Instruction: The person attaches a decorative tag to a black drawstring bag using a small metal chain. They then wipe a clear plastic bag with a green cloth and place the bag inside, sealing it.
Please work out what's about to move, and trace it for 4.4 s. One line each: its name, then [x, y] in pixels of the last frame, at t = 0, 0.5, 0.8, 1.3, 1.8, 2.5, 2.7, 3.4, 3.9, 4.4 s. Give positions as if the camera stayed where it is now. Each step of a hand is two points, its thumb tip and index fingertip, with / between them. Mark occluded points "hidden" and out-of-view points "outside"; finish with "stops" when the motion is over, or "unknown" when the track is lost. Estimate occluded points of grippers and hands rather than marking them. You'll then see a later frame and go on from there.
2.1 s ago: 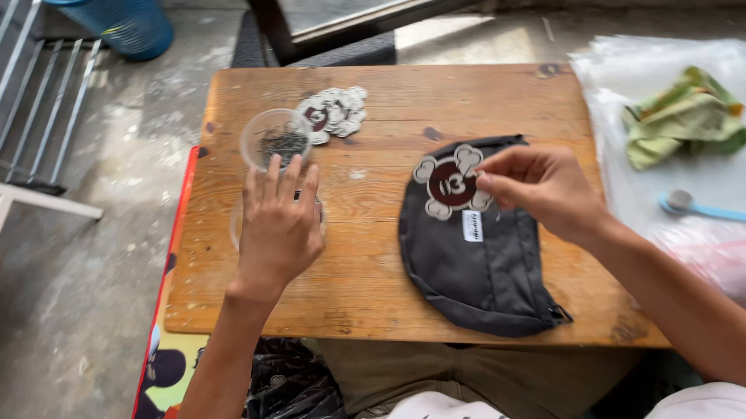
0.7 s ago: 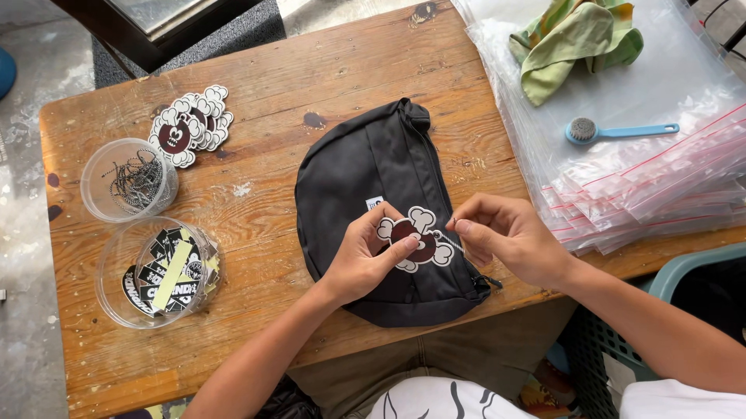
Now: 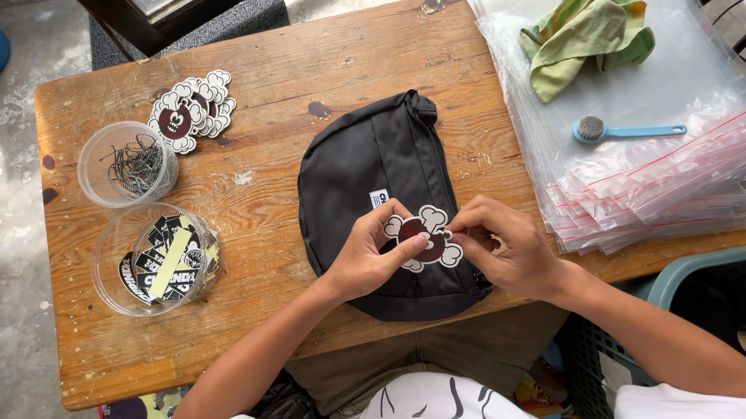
skull and crossbones tag: [423, 239] [423, 238] [423, 239] [417, 248] [418, 258] [440, 269] [438, 252] [444, 252] [429, 252] [424, 254]
small metal ball chain: [449, 234] [449, 228] [445, 236] [458, 239] [467, 259] [474, 250] [476, 244] [486, 240] [486, 246] [480, 249]
left hand: [428, 238]/[421, 235] [427, 238]/[418, 234] [426, 239]/[420, 236] [413, 242]/[411, 236] [412, 261]/[411, 246] [457, 238]/[473, 248] [473, 249]/[475, 230] [480, 241]/[478, 239] [483, 248]/[484, 246] [477, 249]/[478, 251]
right hand: [453, 232]/[448, 233] [460, 228]/[452, 215] [447, 244]/[436, 231] [481, 222]/[475, 222] [493, 263]/[492, 261] [490, 251]/[475, 253] [488, 243]/[476, 240] [497, 240]/[494, 227] [494, 246]/[494, 238] [483, 282]/[482, 267]

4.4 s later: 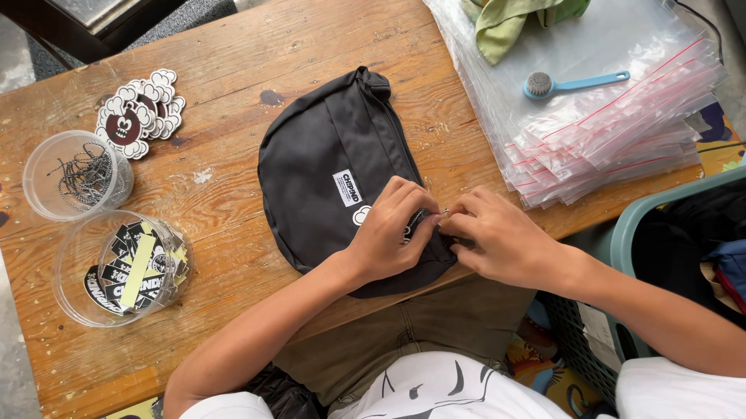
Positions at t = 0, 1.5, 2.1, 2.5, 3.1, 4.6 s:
small metal ball chain: [443, 214] [449, 225] [444, 222] [448, 220] [444, 227] [397, 218]
left hand: [438, 213]/[438, 215] [436, 224]/[443, 225] [447, 229]/[453, 223] [445, 225]/[444, 229] [444, 224]/[445, 225] [383, 188]/[421, 178]
right hand: [452, 247]/[449, 233] [457, 216]/[453, 216] [455, 213]/[451, 224] [462, 211]/[468, 208] [452, 232]/[455, 233] [398, 229]/[396, 226]

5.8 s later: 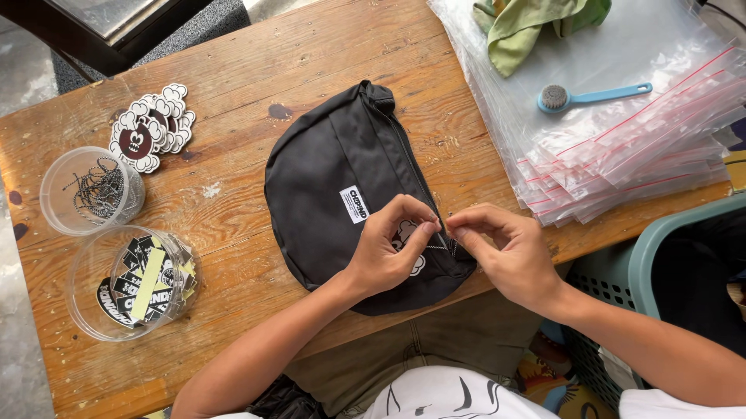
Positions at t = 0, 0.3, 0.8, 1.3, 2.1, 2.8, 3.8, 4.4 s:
left hand: [433, 224]/[435, 220] [439, 229]/[442, 227] [443, 233]/[445, 235] [441, 232]/[442, 234] [439, 238]/[436, 246] [433, 227]/[441, 237] [431, 225]/[433, 232] [432, 229]/[429, 238]
right hand: [456, 230]/[447, 224] [459, 222]/[458, 204] [453, 224]/[446, 216] [449, 233]/[443, 233] [453, 236]/[437, 239] [458, 229]/[460, 234] [454, 227]/[453, 231] [451, 236]/[456, 241]

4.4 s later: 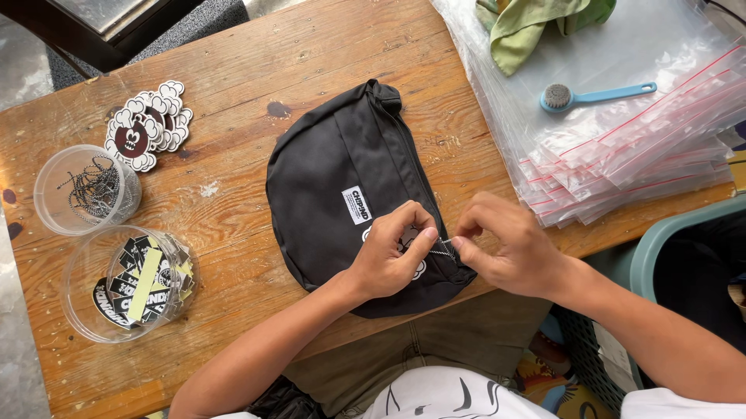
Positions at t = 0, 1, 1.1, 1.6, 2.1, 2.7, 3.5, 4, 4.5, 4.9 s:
skull and crossbones tag: [404, 244] [407, 242] [406, 242] [406, 241] [407, 242] [404, 241] [403, 241] [402, 243] [395, 243] [390, 234]
left hand: [434, 228]/[431, 238] [441, 234]/[441, 239] [440, 235]/[440, 240] [438, 238]/[436, 243] [442, 233]/[437, 238] [434, 229]/[435, 238] [435, 226]/[434, 239] [433, 225]/[435, 232] [439, 236]/[435, 243] [450, 252]/[449, 241]
right hand: [453, 235]/[458, 241] [451, 235]/[449, 238] [451, 235]/[450, 239] [449, 237]/[447, 243] [453, 231]/[455, 240] [445, 234]/[449, 235] [455, 230]/[453, 235] [450, 232]/[448, 235] [457, 241]/[451, 242] [451, 228]/[449, 226]

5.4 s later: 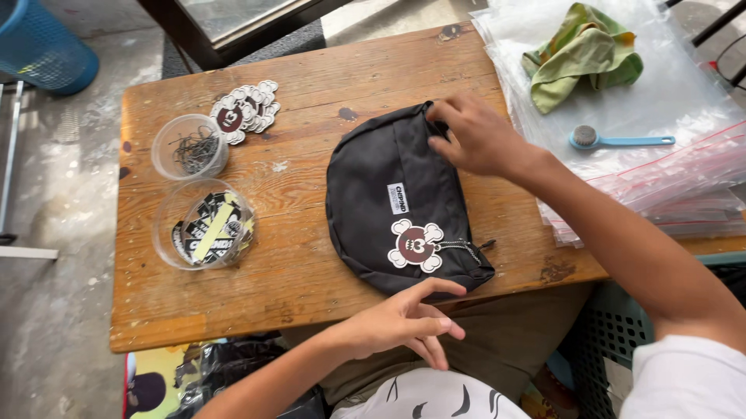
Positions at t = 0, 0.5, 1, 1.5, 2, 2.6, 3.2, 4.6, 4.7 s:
black zippered pouch: [402, 200] [420, 195] [697, 273] outside [738, 410] [702, 370] [702, 370] hidden hidden
green cloth: [582, 56] [582, 56] [582, 56] [582, 56] [582, 56] [582, 56] [582, 56] [582, 56] [398, 138]
small blue brush: [615, 141] [615, 141] [615, 141] [615, 141] [615, 141] [616, 147] [636, 136] [581, 133] [581, 133]
clear plastic zip bag: hidden hidden hidden hidden hidden hidden [616, 120] [414, 176] [414, 177]
left hand: [449, 325]/[464, 297] [381, 268]/[379, 258] [562, 215]/[564, 205] [720, 335]/[738, 337] [723, 330]/[722, 323] [592, 172]/[606, 163] [607, 158]/[611, 162] [358, 221]/[365, 216] [341, 177]/[347, 166]
right hand: [431, 143]/[432, 121] [487, 124]/[499, 127] outside outside outside [636, 148]/[634, 129] [645, 152]/[656, 144] [434, 165]/[447, 131] [412, 159]/[424, 104]

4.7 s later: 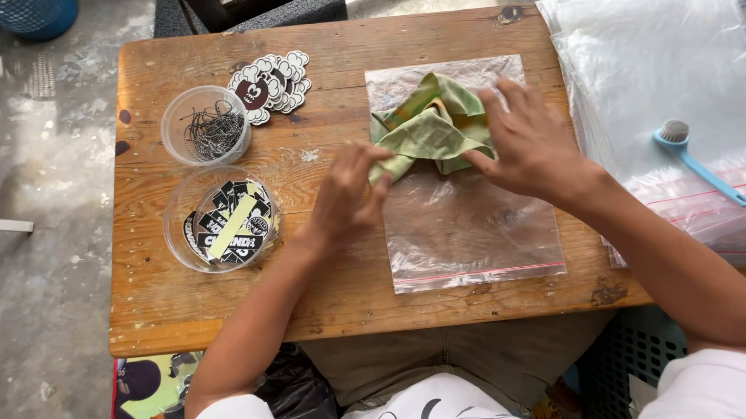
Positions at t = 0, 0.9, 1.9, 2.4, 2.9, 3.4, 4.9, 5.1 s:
green cloth: [431, 126] [426, 268] [402, 102] [409, 100] [439, 104] [453, 100] [529, 206] [460, 233]
clear plastic zip bag: [463, 177] [465, 172] [461, 173] [460, 173] [458, 177] [456, 177] [448, 172] [450, 174]
left hand: [388, 175]/[396, 162] [394, 166]/[377, 116] [406, 239]/[364, 143] [412, 236]/[378, 136] [411, 245]/[389, 149] [410, 239]/[392, 153] [417, 280]/[416, 172] [422, 250]/[414, 175]
right hand: [464, 158]/[482, 95] [416, 302]/[384, 297] [351, 102]/[351, 94] [419, 82]/[423, 90] [425, 87]/[433, 91] [476, 89]/[478, 74] [553, 209]/[546, 180] [460, 236]/[449, 221]

